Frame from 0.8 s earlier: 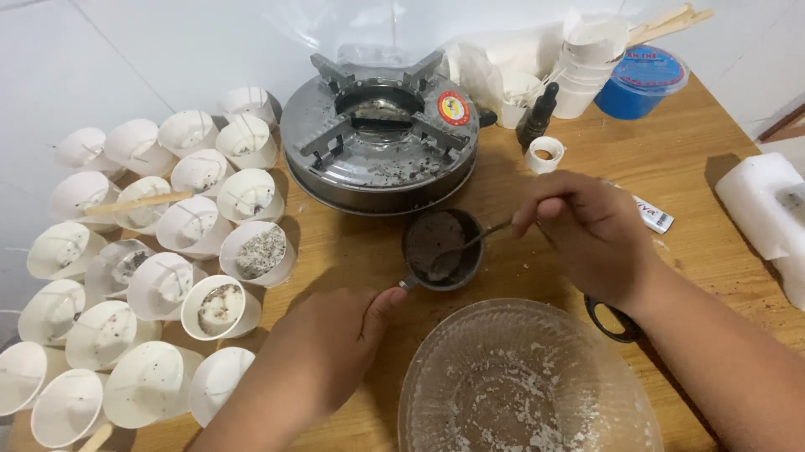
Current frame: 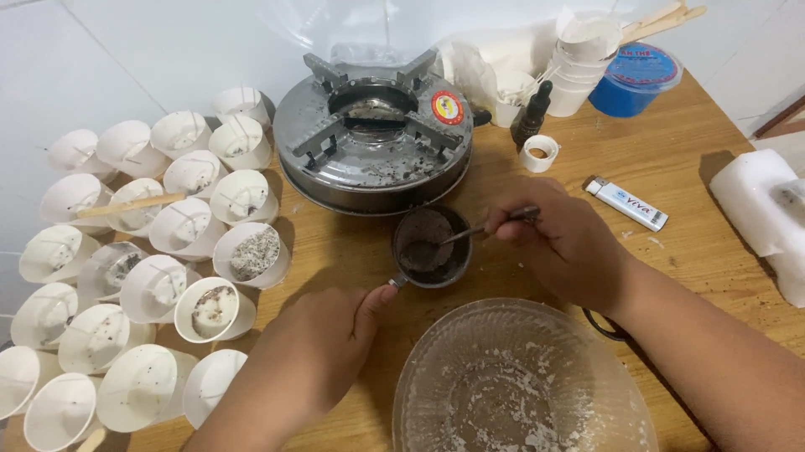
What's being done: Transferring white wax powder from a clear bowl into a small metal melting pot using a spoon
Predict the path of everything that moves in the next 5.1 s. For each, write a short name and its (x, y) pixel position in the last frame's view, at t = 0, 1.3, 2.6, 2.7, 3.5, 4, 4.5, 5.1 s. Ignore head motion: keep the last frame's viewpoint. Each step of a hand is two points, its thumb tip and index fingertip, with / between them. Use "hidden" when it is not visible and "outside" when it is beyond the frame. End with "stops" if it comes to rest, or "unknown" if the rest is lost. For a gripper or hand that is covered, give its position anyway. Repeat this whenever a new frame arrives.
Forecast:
metal spoon: (465, 234) (479, 236) (533, 210) (540, 204) (513, 212) (499, 269) (515, 290) (582, 319)
clear plastic bowl: (522, 395) (522, 395) (522, 395) (522, 395) (514, 405) (486, 354) (483, 347) (521, 377)
left hand: (388, 286)/(345, 353) (402, 291)/(366, 323) (422, 342)/(421, 301) (434, 351)/(421, 307) (427, 359)/(450, 321) (392, 320)/(408, 271) (385, 316)/(396, 265) (447, 368)/(451, 270)
right hand: (504, 226)/(493, 225) (526, 242)/(477, 239) (622, 175)/(568, 194) (632, 162)/(579, 188) (564, 183)/(528, 208) (549, 317)/(515, 293) (600, 286)/(543, 282) (740, 308)/(644, 301)

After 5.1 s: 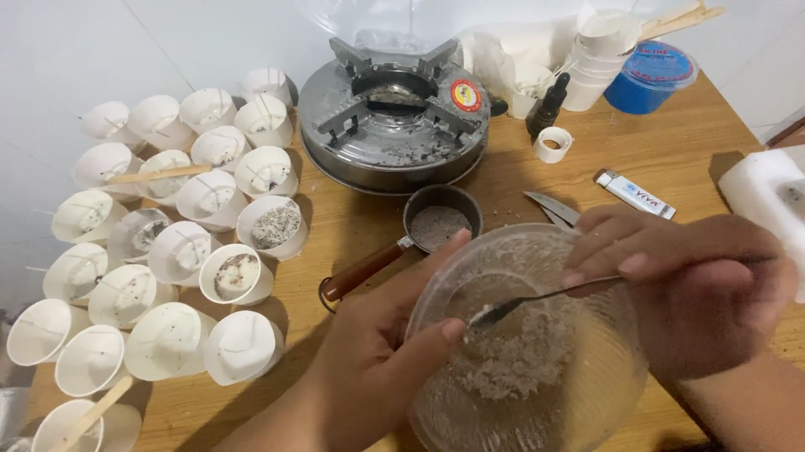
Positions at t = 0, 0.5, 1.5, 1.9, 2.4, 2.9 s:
metal spoon: (585, 285) (535, 262) (529, 225) (506, 251) (510, 230) (517, 240)
clear plastic bowl: (525, 342) (495, 316) (423, 254) (403, 244) (434, 272) (422, 259)
left hand: (458, 325)/(464, 241) (421, 337)/(436, 222) (371, 296)/(358, 179) (346, 282)/(338, 158) (365, 314)/(361, 192) (355, 294)/(354, 182)
right hand: (730, 270)/(643, 271) (650, 323)/(570, 282) (606, 255)/(559, 240) (574, 272)/(531, 260) (582, 264)/(535, 237) (616, 257)/(558, 240)

